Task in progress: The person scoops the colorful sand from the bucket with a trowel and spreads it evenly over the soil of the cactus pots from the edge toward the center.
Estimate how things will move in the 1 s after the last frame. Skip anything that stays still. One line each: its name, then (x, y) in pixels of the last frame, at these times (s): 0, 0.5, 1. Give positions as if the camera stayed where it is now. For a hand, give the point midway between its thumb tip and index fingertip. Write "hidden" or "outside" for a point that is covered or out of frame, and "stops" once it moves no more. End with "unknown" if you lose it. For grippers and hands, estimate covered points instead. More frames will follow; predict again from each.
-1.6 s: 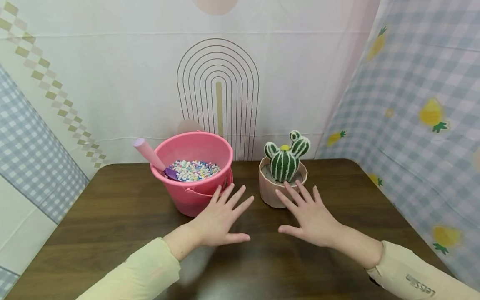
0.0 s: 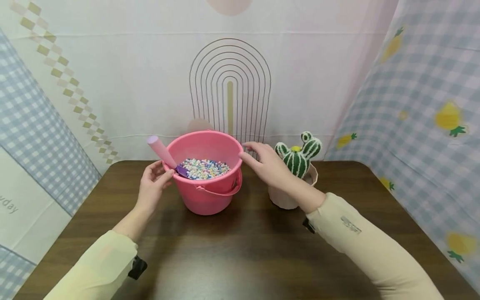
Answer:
right hand: (241, 149) (186, 139) (159, 143)

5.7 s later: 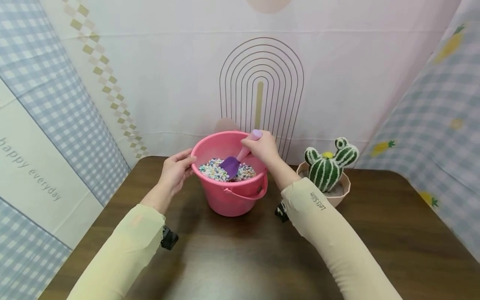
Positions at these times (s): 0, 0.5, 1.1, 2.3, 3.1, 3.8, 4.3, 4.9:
purple trowel with pink handle: (240, 157) (234, 154) (236, 150) (267, 136) (323, 136) (359, 155) (375, 168) (393, 178)
left hand: (196, 152) (196, 153) (196, 153) (196, 151) (244, 138) (303, 154) (309, 162) (304, 166)
right hand: (248, 142) (246, 139) (254, 135) (288, 124) (351, 124) (387, 142) (405, 157) (426, 168)

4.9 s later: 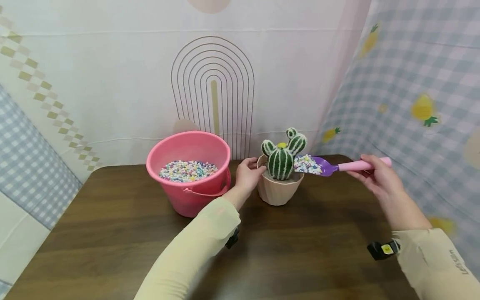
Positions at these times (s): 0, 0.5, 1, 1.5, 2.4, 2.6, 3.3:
purple trowel with pink handle: (339, 167) (341, 166) (338, 164) (338, 162) (338, 154) (338, 153) hidden
right hand: (364, 157) (363, 154) (358, 150) (358, 149) (355, 139) (354, 138) unknown

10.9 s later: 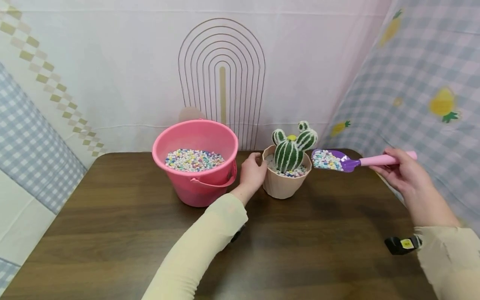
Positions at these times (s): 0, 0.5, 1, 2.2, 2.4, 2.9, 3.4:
purple trowel with pink handle: (361, 162) (359, 160) (349, 157) (348, 153) (349, 153) (346, 150) (346, 147)
right hand: (387, 150) (385, 150) (373, 144) (369, 139) (372, 139) (367, 135) (366, 133)

